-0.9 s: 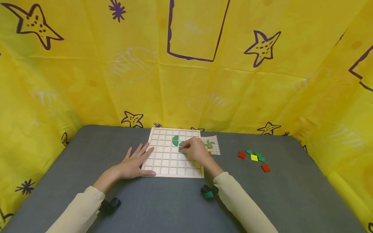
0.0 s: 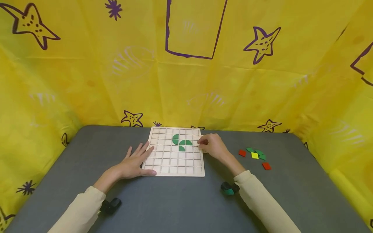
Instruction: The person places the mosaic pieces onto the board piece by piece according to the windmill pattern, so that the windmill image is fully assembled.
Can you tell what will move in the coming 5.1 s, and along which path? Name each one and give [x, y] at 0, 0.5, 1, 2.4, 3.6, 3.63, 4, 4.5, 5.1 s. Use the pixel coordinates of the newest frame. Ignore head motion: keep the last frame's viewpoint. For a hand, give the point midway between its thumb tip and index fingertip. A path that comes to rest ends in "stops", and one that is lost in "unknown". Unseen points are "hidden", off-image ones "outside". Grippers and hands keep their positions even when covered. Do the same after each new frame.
green quarter-circle tile: [250, 150] [250, 150] [250, 150] [240, 145] [205, 148] [204, 148] [190, 153] [180, 155] [181, 155]
right hand: [196, 146] [224, 141] [248, 144] [240, 143] [202, 148] [201, 148] [187, 152] [178, 154] [178, 155]

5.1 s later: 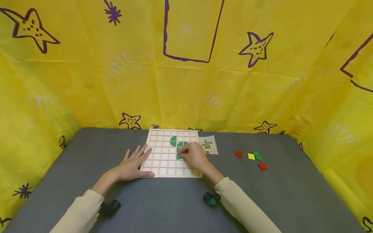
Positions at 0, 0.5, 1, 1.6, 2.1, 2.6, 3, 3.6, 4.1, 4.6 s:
green quarter-circle tile: [255, 153] [255, 153] [255, 153] hidden hidden [254, 153] [255, 153] [257, 155] [250, 150] [233, 141]
right hand: [176, 156] [181, 151] [209, 146] [242, 147] [253, 152] [255, 155] [253, 156] [256, 158] [249, 148] [232, 141]

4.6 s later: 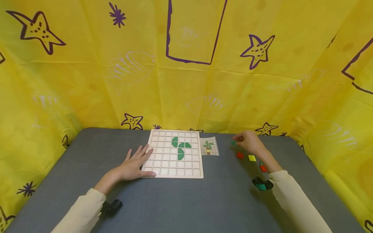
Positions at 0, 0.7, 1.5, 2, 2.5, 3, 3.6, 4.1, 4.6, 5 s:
green quarter-circle tile: [234, 142] [213, 139] [187, 144] [176, 149] stops
right hand: [233, 142] [212, 140] [186, 144] [175, 148] [172, 150] [176, 147] [201, 142] [220, 142] [239, 148] [254, 156]

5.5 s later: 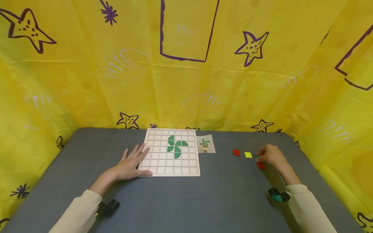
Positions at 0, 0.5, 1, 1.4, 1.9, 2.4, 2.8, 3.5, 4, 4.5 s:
green quarter-circle tile: [258, 158] [258, 158] [258, 157] [251, 147] [221, 140] [195, 143] [180, 144] [167, 147] stops
right hand: [256, 160] [256, 161] [255, 159] [249, 147] [219, 140] [192, 142] [178, 144] [164, 145] [161, 145] [159, 145]

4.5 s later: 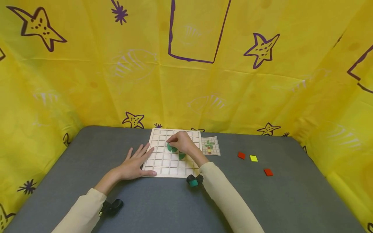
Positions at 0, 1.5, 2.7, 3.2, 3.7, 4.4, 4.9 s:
red square tile: [241, 155] [241, 155] [241, 155] [241, 155] [241, 155] [242, 157] [233, 154]
right hand: [164, 145] [163, 146] [212, 145] [232, 148] [238, 155] [239, 157] [229, 154]

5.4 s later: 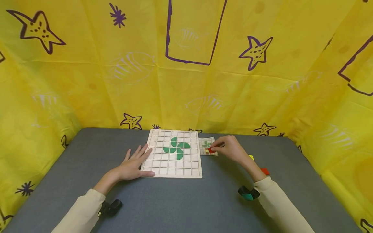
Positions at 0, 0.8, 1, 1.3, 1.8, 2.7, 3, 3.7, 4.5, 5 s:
red square tile: [211, 150] [184, 152] [179, 154] [172, 156] stops
right hand: [209, 150] [182, 152] [177, 153] [170, 155] [168, 157] [195, 152] [210, 151] [240, 154] [247, 161] [248, 158]

